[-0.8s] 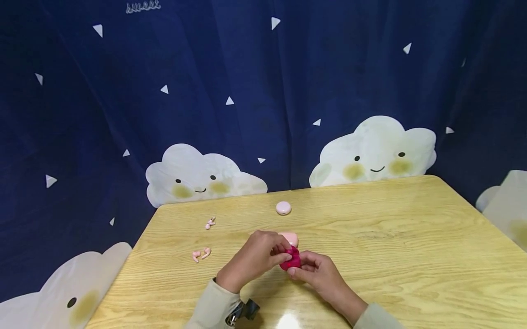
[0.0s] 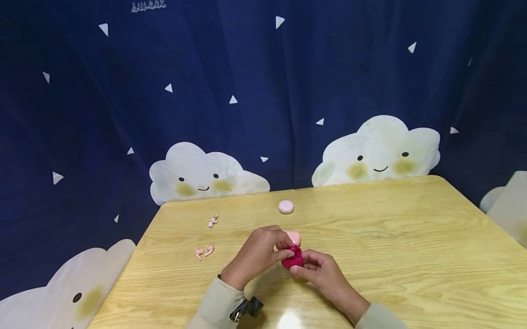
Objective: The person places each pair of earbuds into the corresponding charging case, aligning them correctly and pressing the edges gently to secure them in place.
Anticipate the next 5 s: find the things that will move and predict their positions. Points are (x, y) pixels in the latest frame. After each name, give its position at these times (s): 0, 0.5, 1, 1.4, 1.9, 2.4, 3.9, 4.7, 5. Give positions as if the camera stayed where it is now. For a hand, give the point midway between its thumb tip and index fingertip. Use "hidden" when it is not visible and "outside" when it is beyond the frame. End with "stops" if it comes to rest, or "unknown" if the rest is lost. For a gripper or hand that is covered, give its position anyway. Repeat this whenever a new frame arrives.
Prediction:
left hand: (295, 251) (294, 250) (300, 254) (299, 252) (299, 253) (298, 254) (284, 258) (288, 264) (289, 264)

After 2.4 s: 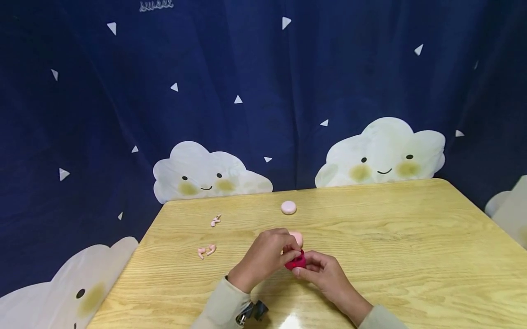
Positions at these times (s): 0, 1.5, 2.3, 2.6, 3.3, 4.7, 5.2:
left hand: (301, 254) (287, 258) (291, 264) (292, 264) (290, 262) (289, 256) (289, 257)
right hand: (297, 266) (297, 265) (297, 268) (296, 268) (301, 255) stops

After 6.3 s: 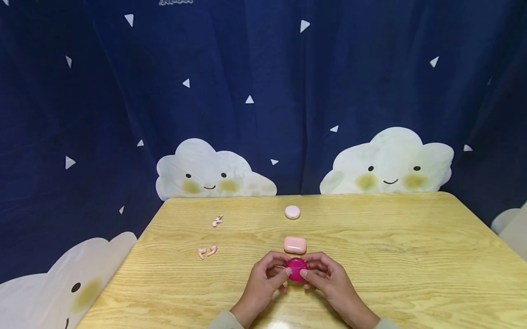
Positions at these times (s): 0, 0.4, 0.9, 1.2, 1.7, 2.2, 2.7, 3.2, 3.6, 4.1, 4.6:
magenta round charging case: (296, 270) (297, 270) (296, 275) (296, 278) (297, 279) (296, 281) (297, 285) stops
left hand: (294, 265) (294, 265) (295, 269) (295, 273) (295, 274) (295, 273) (294, 275) (294, 273) (294, 273) (284, 255) (280, 237)
right hand: (303, 265) (303, 266) (303, 271) (302, 273) (302, 274) (302, 274) (303, 274) (303, 274) (303, 272) (315, 252) (317, 236)

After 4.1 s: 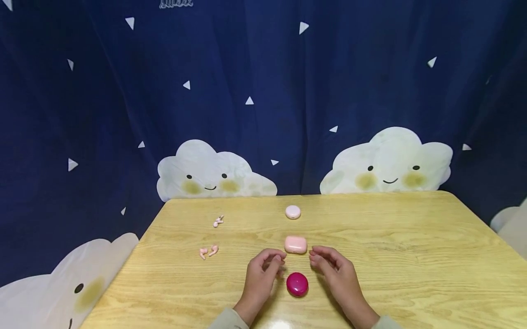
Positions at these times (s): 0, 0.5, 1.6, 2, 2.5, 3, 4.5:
left hand: (285, 255) (280, 236) (283, 238) (283, 239) (286, 241) stops
right hand: (315, 252) (318, 235) (313, 239) (312, 238) (312, 238) (310, 241) (306, 239)

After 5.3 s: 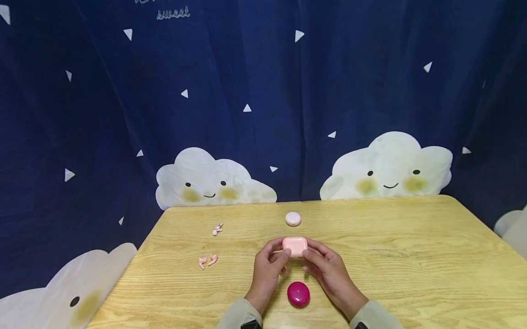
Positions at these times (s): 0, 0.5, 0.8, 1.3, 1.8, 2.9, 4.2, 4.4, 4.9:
left hand: (290, 244) (292, 245) (290, 245) (290, 246) (290, 247) (291, 246) (283, 241) (269, 232) (231, 231)

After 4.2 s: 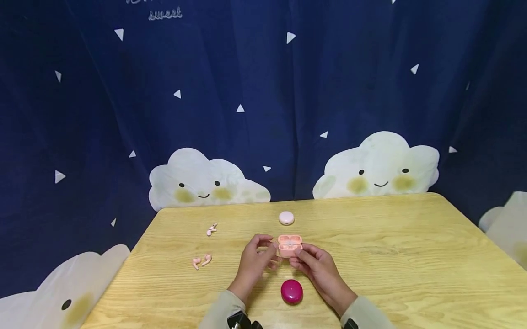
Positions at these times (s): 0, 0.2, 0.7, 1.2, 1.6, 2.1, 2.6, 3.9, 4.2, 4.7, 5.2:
peach-pink earbud: (196, 262) (196, 262) (196, 262) (196, 262) (196, 262) (196, 262) (197, 260) (196, 259) (195, 256) (194, 252) (197, 248)
left hand: (277, 239) (263, 231) (225, 231) (205, 243) (198, 251) (200, 258) (200, 259) (201, 260) (200, 257) (201, 254) (204, 249)

